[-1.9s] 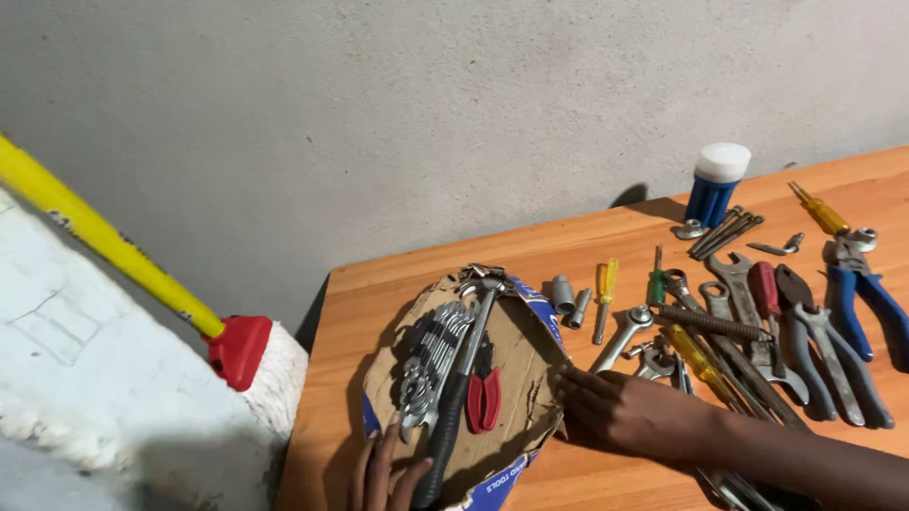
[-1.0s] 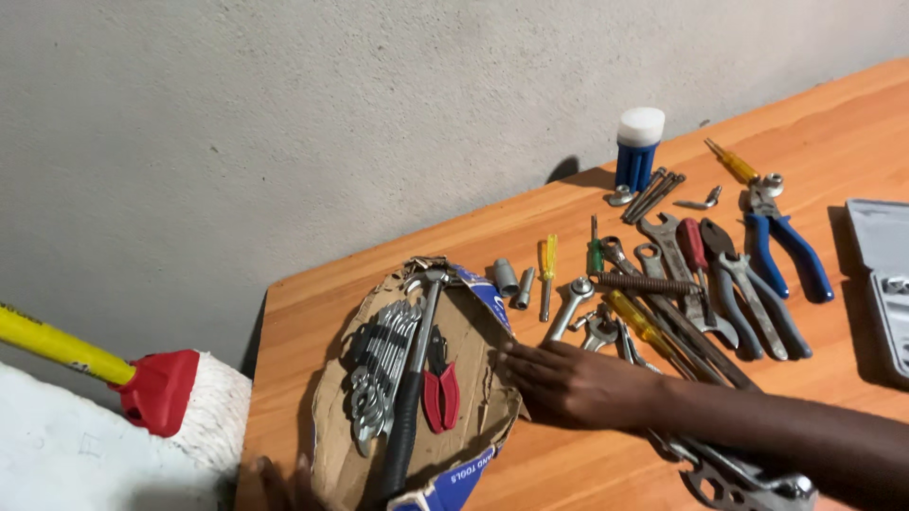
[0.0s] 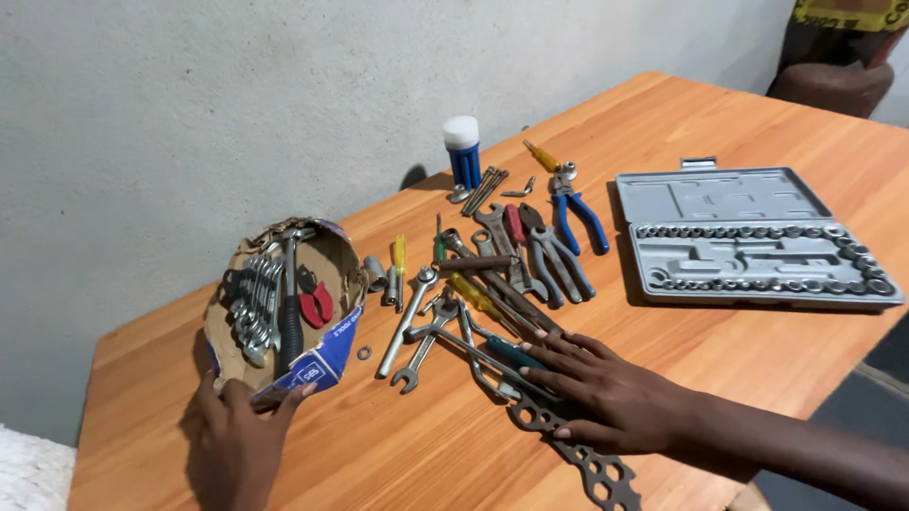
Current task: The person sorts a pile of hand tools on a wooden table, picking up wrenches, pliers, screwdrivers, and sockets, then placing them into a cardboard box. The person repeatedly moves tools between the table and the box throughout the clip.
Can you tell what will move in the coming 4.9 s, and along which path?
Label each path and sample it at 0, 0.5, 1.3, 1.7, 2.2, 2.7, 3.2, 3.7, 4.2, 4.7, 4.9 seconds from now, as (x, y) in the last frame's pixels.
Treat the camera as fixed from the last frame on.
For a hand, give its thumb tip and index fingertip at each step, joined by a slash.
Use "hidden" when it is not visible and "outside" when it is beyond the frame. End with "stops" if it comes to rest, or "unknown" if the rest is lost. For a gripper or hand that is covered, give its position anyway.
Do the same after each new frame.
torn cardboard box: (284, 312) (263, 358) (198, 365) stops
large steel socket: (374, 273) (374, 273) (374, 273) (305, 306) (309, 306) (394, 243) (464, 224) (468, 243) stops
long chrome offset ring spanner: (483, 361) (483, 361) (483, 361) (483, 361) (483, 361) (483, 361) (483, 361) (483, 361) (472, 358) (454, 350) (445, 338)
flat multi-hole wrench: (579, 454) (579, 454) (579, 454) (579, 454) (579, 454) (579, 454) (579, 454) (579, 454) (579, 454) (579, 454) (508, 393)
chrome ratchet handle: (406, 321) (406, 321) (406, 321) (406, 321) (406, 321) (406, 321) (406, 321) (406, 321) (372, 343) (399, 302) (400, 291)
left hand: (306, 390)/(242, 394) (272, 478)/(232, 463) (206, 455)/(155, 382) (304, 327)/(312, 283) (302, 312)/(309, 288) (388, 266)/(394, 229) (474, 247)/(462, 200) (467, 240)/(465, 216) (433, 281)/(429, 262) (401, 376)/(368, 314) (403, 366)/(371, 306)
right hand: (558, 436)/(529, 366) (547, 425)/(519, 362) (542, 425)/(519, 362) (548, 424)/(524, 366) (548, 424)/(523, 366) (553, 424)/(529, 367) (555, 427)/(525, 373) (557, 421)/(530, 373) (530, 400)/(511, 364) (531, 351)/(514, 311) (549, 458)/(519, 385)

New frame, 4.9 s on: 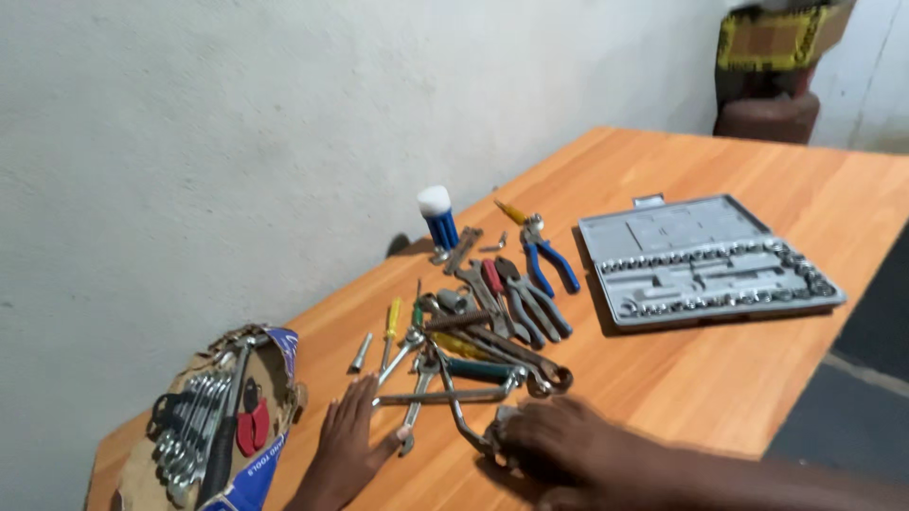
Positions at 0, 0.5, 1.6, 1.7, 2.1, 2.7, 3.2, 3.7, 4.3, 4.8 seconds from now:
long chrome offset ring spanner: (447, 396) (447, 396) (447, 396) (447, 396) (390, 400) (400, 411) stops
large rusty ring spanner: (500, 343) (500, 343) (500, 343) (500, 343) (500, 343) (487, 337) (496, 338) (520, 337) (525, 314) (537, 279)
flat multi-hole wrench: (504, 447) (491, 419) (478, 451) (478, 451) (450, 476) (442, 456) stops
chrome ratchet handle: (396, 359) (395, 371) (391, 379) (389, 378) (386, 370) stops
rusty coil spring: (457, 321) (457, 321) (457, 321) (457, 321) (457, 321) (459, 324) (460, 325) (484, 322) (494, 290) (510, 286)
grey-handled pliers: (528, 301) (528, 301) (528, 301) (528, 301) (528, 301) (521, 301) (513, 305) (516, 307) (522, 314) (528, 320)
left hand: (404, 432)/(370, 376) (362, 359)/(332, 346) (397, 403)/(379, 363) (395, 402)/(381, 367) (359, 380)/(363, 366) (334, 373)/(342, 377) stops
right hand: (543, 504)/(506, 432) (502, 451)/(492, 435) (477, 462)/(466, 415) (482, 426)/(475, 370) (445, 492)/(432, 421) (487, 357)/(497, 327) (508, 344)/(506, 327) (534, 356)/(545, 343) (527, 324)/(536, 321) (540, 290)/(557, 293)

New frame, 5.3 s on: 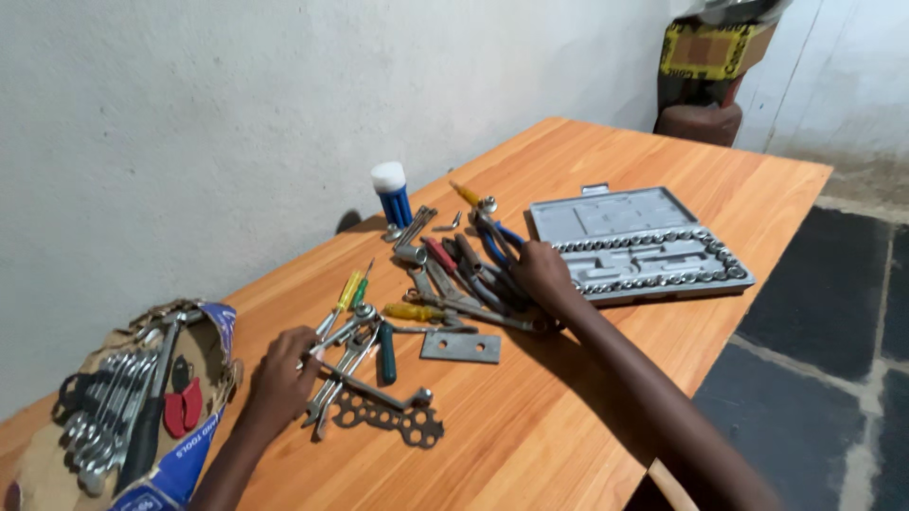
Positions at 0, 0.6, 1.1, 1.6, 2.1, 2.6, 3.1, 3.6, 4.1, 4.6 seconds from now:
torn cardboard box: (135, 412) (135, 412) (135, 412) (135, 412) (135, 412) (139, 419) (192, 403) (295, 365) (306, 332) (308, 338)
long chrome offset ring spanner: (362, 387) (401, 387) (424, 395) stops
large rusty ring spanner: (511, 263) (495, 278) (479, 287) stops
chrome ratchet handle: (338, 335) (356, 339) (358, 343) stops
left hand: (317, 354)/(316, 339) (353, 363)/(341, 334) (448, 273)/(420, 238) (475, 272)/(450, 240) (373, 265)/(357, 244) (45, 428)/(47, 450) (129, 441)/(140, 411) (259, 367)/(271, 339) (267, 375)/(264, 354) (264, 388)/(262, 360)
right hand: (514, 263)/(525, 264) (491, 281)/(487, 271) (504, 268)/(504, 265) (489, 289)/(501, 264) (482, 294)/(491, 253) (474, 291)/(496, 266) (458, 286)/(493, 270) (460, 286)/(488, 263) (372, 255)/(365, 260) (399, 267)/(382, 262)

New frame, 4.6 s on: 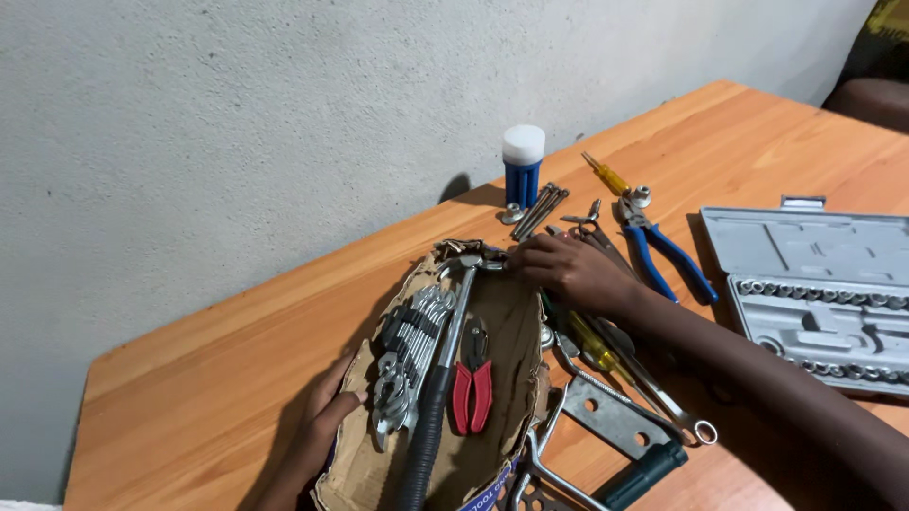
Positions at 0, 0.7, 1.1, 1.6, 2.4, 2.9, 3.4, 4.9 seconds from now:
torn cardboard box: (433, 383) (432, 391) (402, 381) (405, 400) stops
long chrome offset ring spanner: (568, 485) (568, 485) (568, 485) (568, 485) outside (683, 360) (682, 360) (402, 315)
left hand: (357, 395)/(356, 354) (336, 388)/(340, 348) (250, 373)/(259, 361) (275, 379)/(285, 373) (356, 417)/(367, 406) (609, 401)/(648, 369) (600, 397)/(627, 349) (380, 362)/(368, 365)
right hand: (542, 284)/(523, 274) (530, 298)/(504, 273) (491, 286)/(481, 261) (505, 328)/(480, 273) outside/(620, 503) (666, 290)/(664, 312) (667, 301)/(683, 344) (675, 337)/(670, 327)

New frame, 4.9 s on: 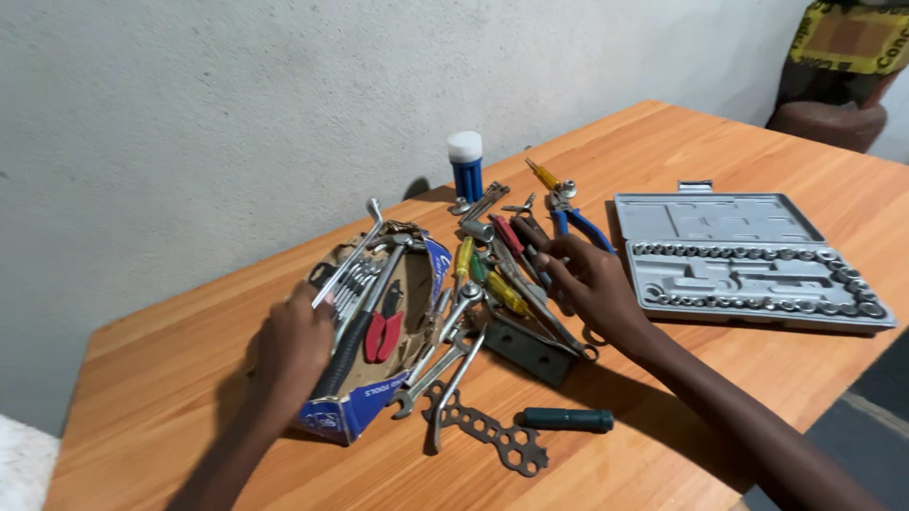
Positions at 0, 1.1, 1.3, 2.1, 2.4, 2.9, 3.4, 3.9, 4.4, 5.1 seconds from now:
long chrome offset ring spanner: (345, 267) (376, 305) (380, 303) (378, 298) (380, 294) (374, 295) (374, 299) (370, 298) (376, 294) (377, 288)
slim steel ring spanner: (540, 308) (540, 308) (537, 316) (539, 310) (537, 305) (571, 300) (386, 322) (371, 319) (382, 313) (382, 313)
large rusty ring spanner: (547, 267) (547, 267) (547, 267) (547, 267) (547, 267) (547, 267) (547, 267) (547, 267) (547, 267) (565, 269)
left hand: (326, 299)/(319, 306) (388, 339)/(379, 336) (388, 338)/(377, 334) (390, 343)/(380, 333) (392, 346)/(379, 335) (386, 344)/(376, 332) (361, 313)/(365, 312) (379, 339)/(361, 312) (366, 329)/(370, 318) (368, 326)/(360, 306)
right hand: (543, 263)/(546, 260) (545, 327)/(539, 320) (556, 361)/(564, 347) (541, 294)/(563, 300) (540, 327)/(565, 324) (546, 308)/(572, 306) (404, 303)/(425, 311) (384, 282)/(409, 285) (571, 264)/(602, 271) (573, 298)/(589, 308)

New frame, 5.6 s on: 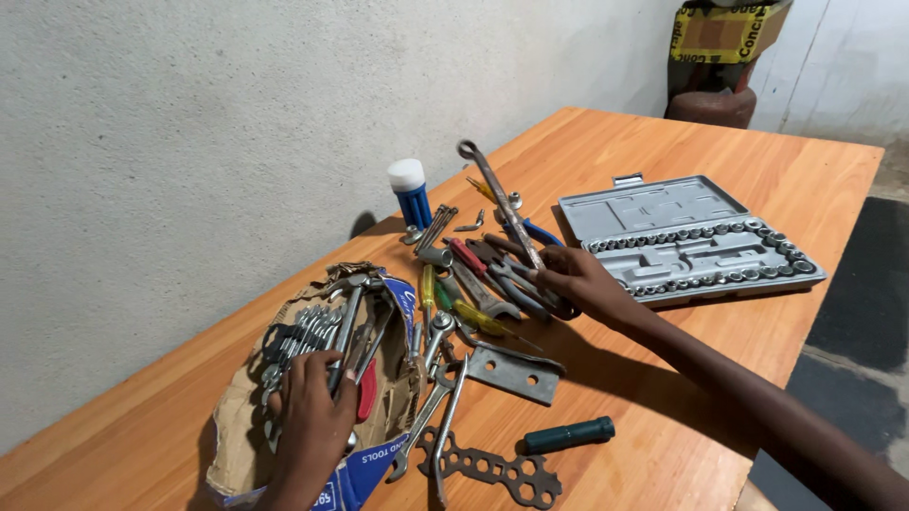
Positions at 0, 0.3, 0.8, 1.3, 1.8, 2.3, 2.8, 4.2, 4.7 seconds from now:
long chrome offset ring spanner: (342, 341) (341, 342) (335, 355) (333, 357) (333, 357) (333, 357) (333, 357) hidden hidden
large rusty ring spanner: (514, 227) (403, 305) (350, 369) (341, 375) (341, 375) (341, 375) (341, 375) hidden hidden
blue-handled pliers: (528, 231) (528, 231) (528, 231) (528, 231) (515, 252) (508, 240) (525, 250) stops
left hand: (350, 381)/(336, 359) (351, 376)/(347, 378) (348, 384)/(353, 393) (325, 392)/(315, 389) (323, 389)/(309, 398) (318, 386)/(307, 394) (316, 389)/(309, 403) (429, 322)/(416, 294) (412, 309)/(403, 293)
right hand: (531, 272)/(533, 280) (427, 347)/(431, 360) (341, 416)/(344, 415) (427, 274)/(435, 279) (518, 245)/(539, 250) (504, 271)/(510, 270) (442, 383)/(431, 374) (492, 279)/(495, 268) (527, 251)/(530, 255)

